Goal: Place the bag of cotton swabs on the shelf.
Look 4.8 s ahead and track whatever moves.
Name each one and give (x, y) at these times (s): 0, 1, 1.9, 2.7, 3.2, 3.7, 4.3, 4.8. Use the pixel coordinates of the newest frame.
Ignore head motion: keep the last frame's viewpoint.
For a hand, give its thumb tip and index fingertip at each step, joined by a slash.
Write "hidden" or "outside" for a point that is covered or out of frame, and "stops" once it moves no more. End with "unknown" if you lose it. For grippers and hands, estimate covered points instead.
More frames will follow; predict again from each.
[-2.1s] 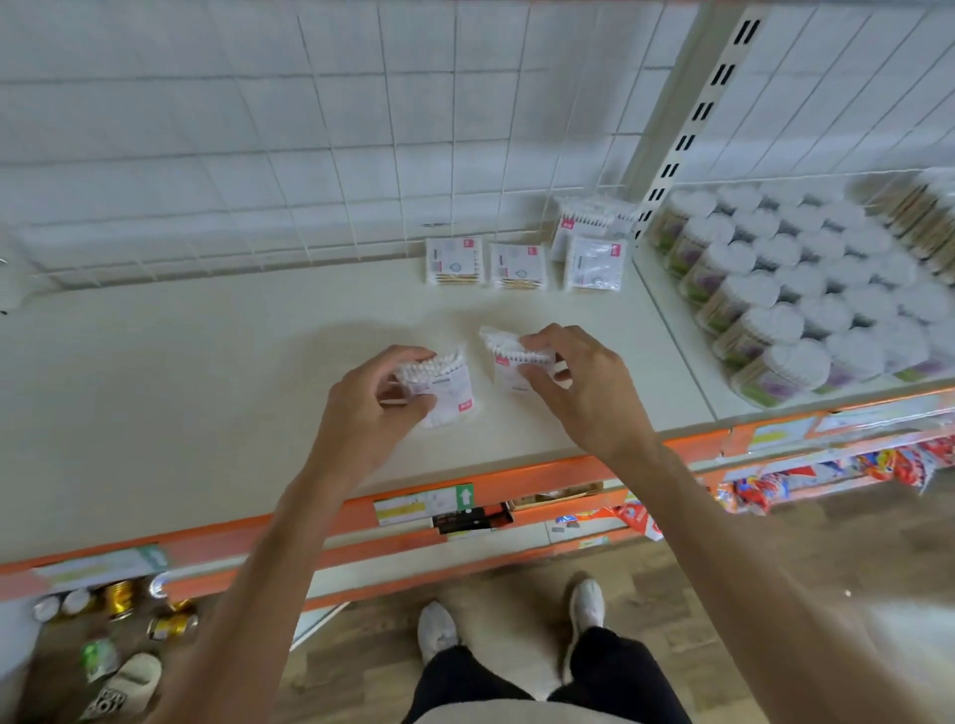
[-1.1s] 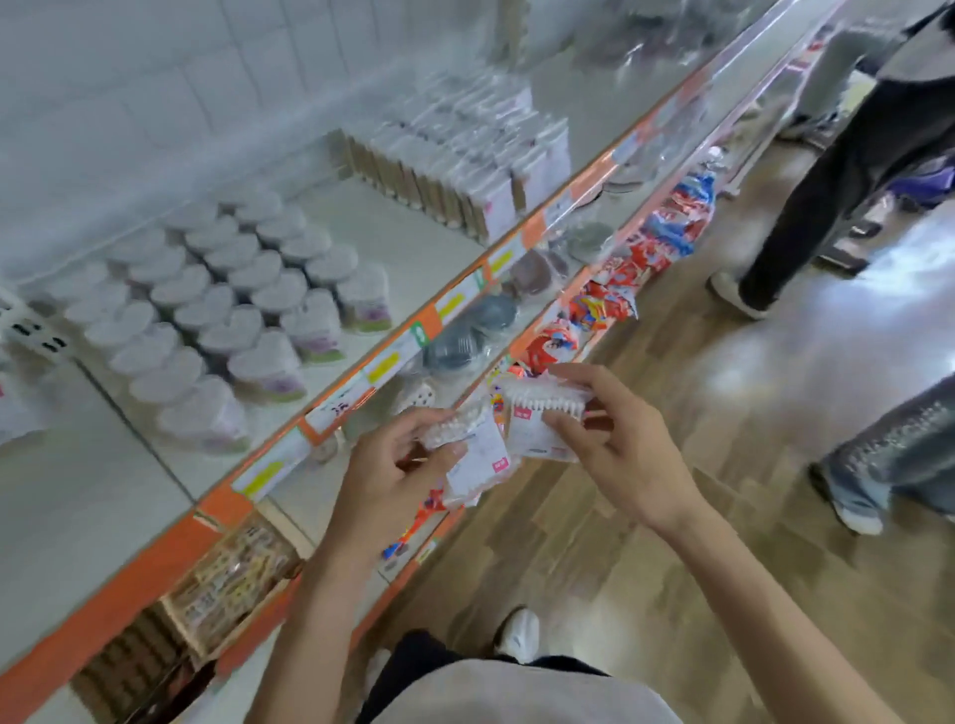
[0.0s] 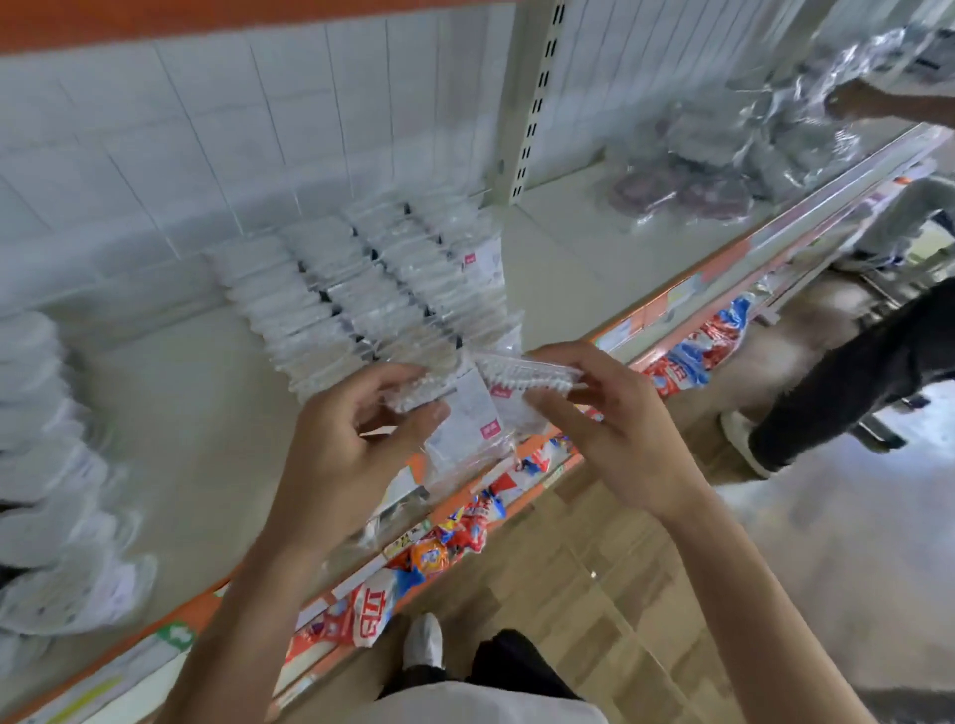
bag of cotton swabs: (460, 418) (543, 339) (580, 285) (587, 259) (516, 283) (524, 285) (524, 285) hidden
bag of cotton swabs: (522, 393) (507, 270) (561, 244) hidden hidden hidden hidden hidden
left hand: (443, 414)/(432, 382) (528, 343)/(518, 321) (569, 299)/(548, 281) (564, 311)/(547, 280) (531, 316)/(517, 261) (541, 345)/(529, 296) outside unknown
right hand: (537, 389)/(528, 363) (503, 260)/(493, 248) (587, 303)/(562, 273) (587, 258)/(589, 240) (517, 276)/(510, 260) (573, 286)/(570, 244) outside/(149, 686) outside

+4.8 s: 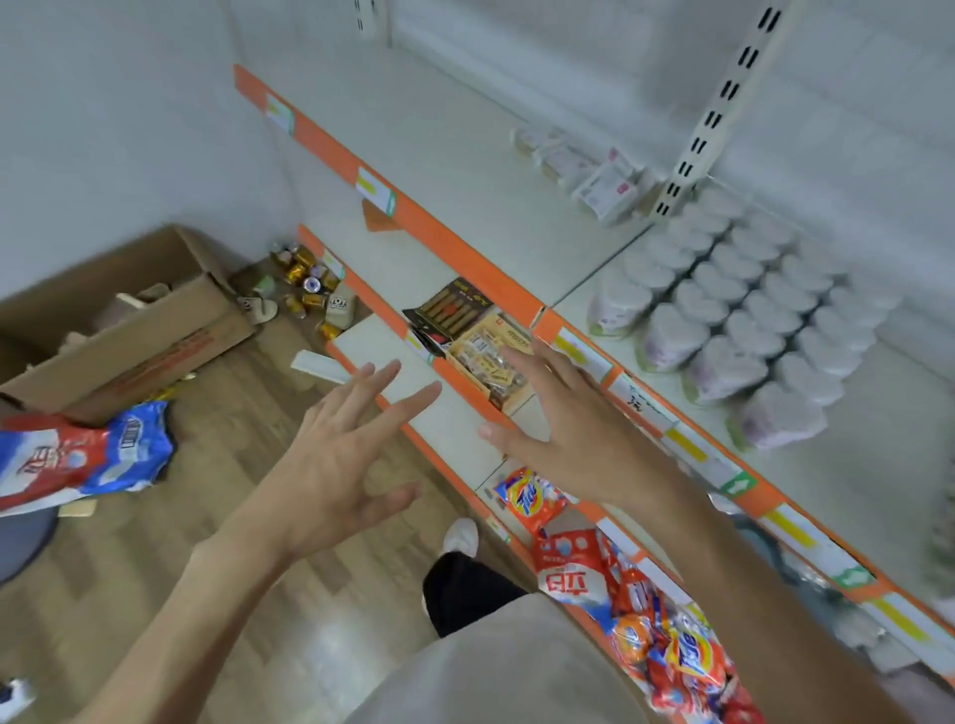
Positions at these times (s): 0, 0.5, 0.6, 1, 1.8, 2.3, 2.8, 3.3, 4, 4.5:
bag of cotton swabs: (531, 140) (531, 140) (531, 140) (531, 140) (537, 140) (433, 162) (426, 174) (411, 165) (476, 245) (646, 532)
bag of cotton swabs: (564, 163) (564, 163) (564, 163) (564, 163) (510, 196) (466, 196) (468, 205) (453, 185) (510, 298) (663, 664)
left hand: (423, 494)/(435, 382) (449, 227)/(467, 164) (452, 215)/(471, 152) (467, 177)/(494, 128) (513, 163)/(539, 140) (414, 180)/(430, 167) (410, 182)/(434, 156) (396, 182)/(415, 149) (465, 241)/(494, 229) (632, 515)/(676, 527)
right hand: (484, 422)/(500, 342) (490, 208)/(519, 187) (497, 198)/(527, 176) (502, 167)/(535, 145) (469, 191)/(501, 188) (422, 196)/(461, 191) (437, 185)/(493, 207) (428, 184)/(465, 164) (509, 295)/(531, 281) (670, 692)/(708, 691)

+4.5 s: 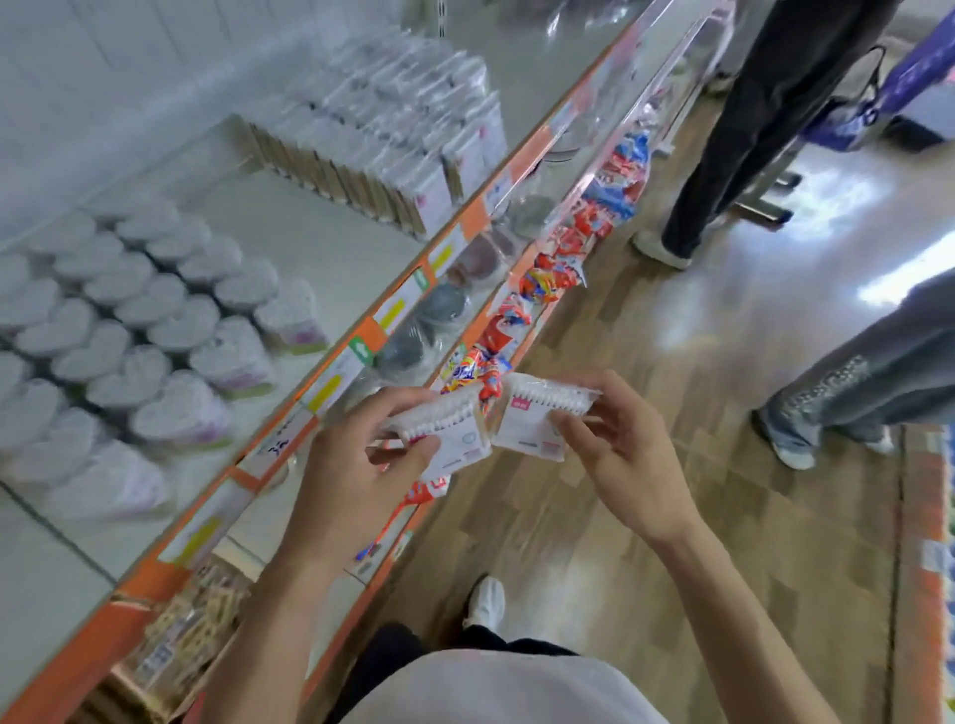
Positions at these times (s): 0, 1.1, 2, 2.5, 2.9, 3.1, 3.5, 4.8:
bag of cotton swabs: (446, 433) (518, 133) (555, 105) (562, 55) (550, 58) (521, 60) (505, 96) hidden
bag of cotton swabs: (539, 417) (564, 91) (489, 102) (539, 19) (539, 19) hidden hidden hidden
left hand: (432, 445)/(440, 408) (512, 148)/(506, 116) (548, 122)/(539, 93) (553, 65)/(543, 39) (545, 62)/(526, 38) (520, 57)/(502, 31) (519, 83)/(499, 51) (486, 542)/(343, 540)
right hand: (559, 414)/(553, 389) (582, 83)/(574, 59) (496, 80)/(483, 74) (571, 47)/(546, 25) (549, 54)/(540, 43) (523, 46)/(515, 35) (505, 85)/(496, 76) (342, 449)/(219, 429)

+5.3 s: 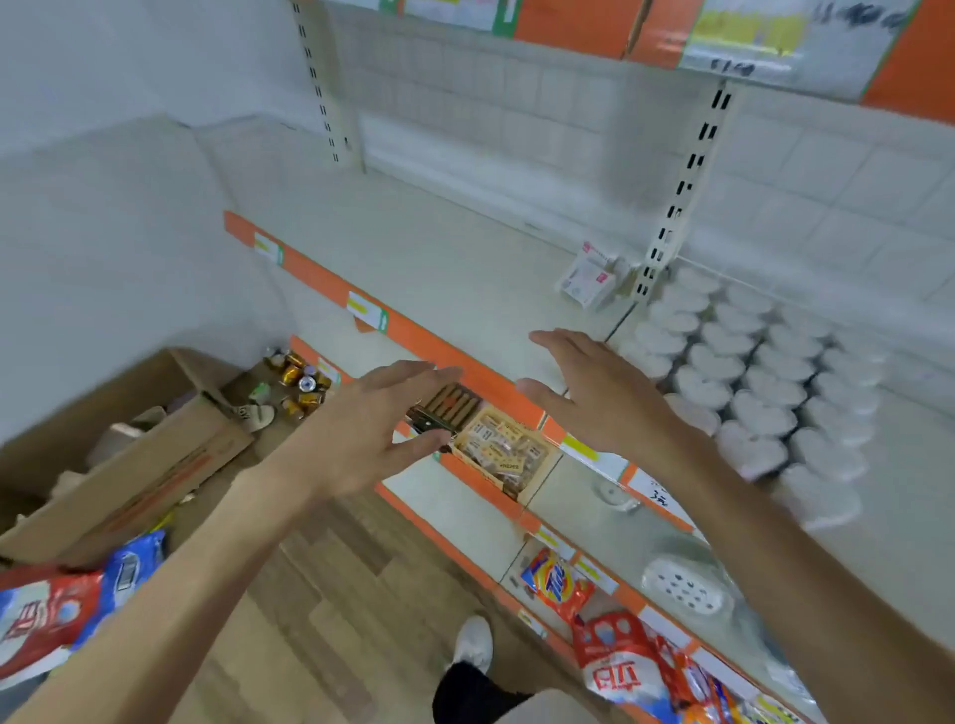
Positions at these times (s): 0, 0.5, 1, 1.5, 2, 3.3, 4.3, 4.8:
bag of cotton swabs: (586, 284) (581, 278) (544, 304) (551, 313) (549, 311) (477, 311) (535, 566) outside
bag of cotton swabs: (594, 255) (594, 255) (594, 255) (594, 255) (584, 261) (421, 273) (501, 498) outside
left hand: (450, 429)/(461, 365) (465, 316)/(489, 283) (475, 272)/(502, 250) (559, 258)/(602, 232) (572, 252)/(585, 246) (409, 271)/(428, 248) (493, 481)/(524, 474) outside
right hand: (524, 377)/(535, 333) (567, 283)/(593, 265) (538, 302)/(548, 301) (541, 301)/(559, 303) (545, 307)/(549, 310) (453, 292)/(492, 310) (536, 577)/(563, 561) outside

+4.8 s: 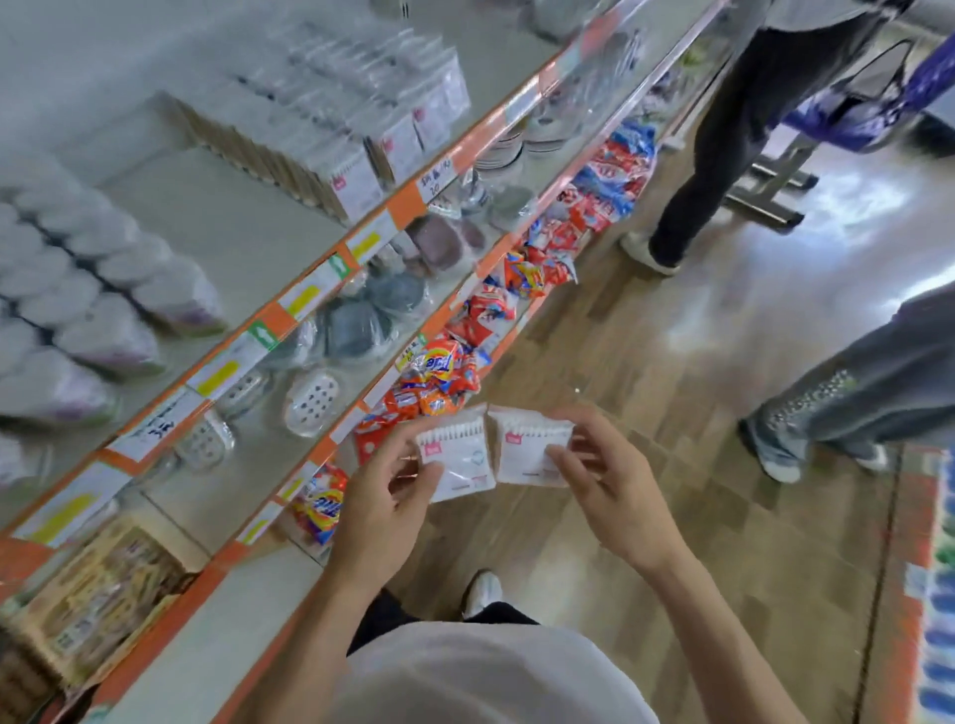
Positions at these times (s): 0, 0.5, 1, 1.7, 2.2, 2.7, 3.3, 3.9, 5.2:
bag of cotton swabs: (531, 449) (495, 288) (513, 168) (495, 14) outside (365, 24) outside outside hidden
bag of cotton swabs: (455, 458) (448, 313) (460, 173) outside outside outside outside outside outside
left hand: (436, 469)/(446, 427) (436, 323)/(437, 288) (447, 183)/(448, 153) (472, 2)/outside outside (441, 10)/outside outside outside (418, 6)/outside
right hand: (554, 446)/(544, 423) (510, 286)/(495, 262) (529, 166)/(523, 143) (508, 3)/outside outside outside outside outside (413, 16)/outside

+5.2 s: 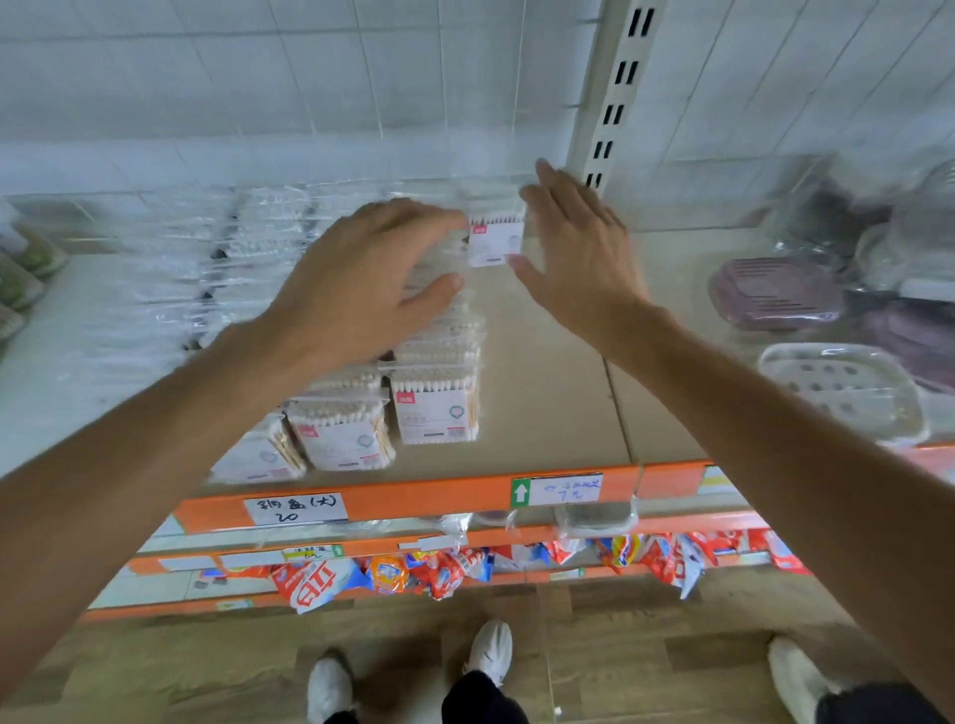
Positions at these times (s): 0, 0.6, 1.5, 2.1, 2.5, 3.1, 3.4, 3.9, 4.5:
left hand: (456, 279)/(461, 219) outside outside outside outside outside outside outside outside
right hand: (520, 261)/(532, 196) (98, 645)/(57, 518) outside outside outside outside outside outside outside

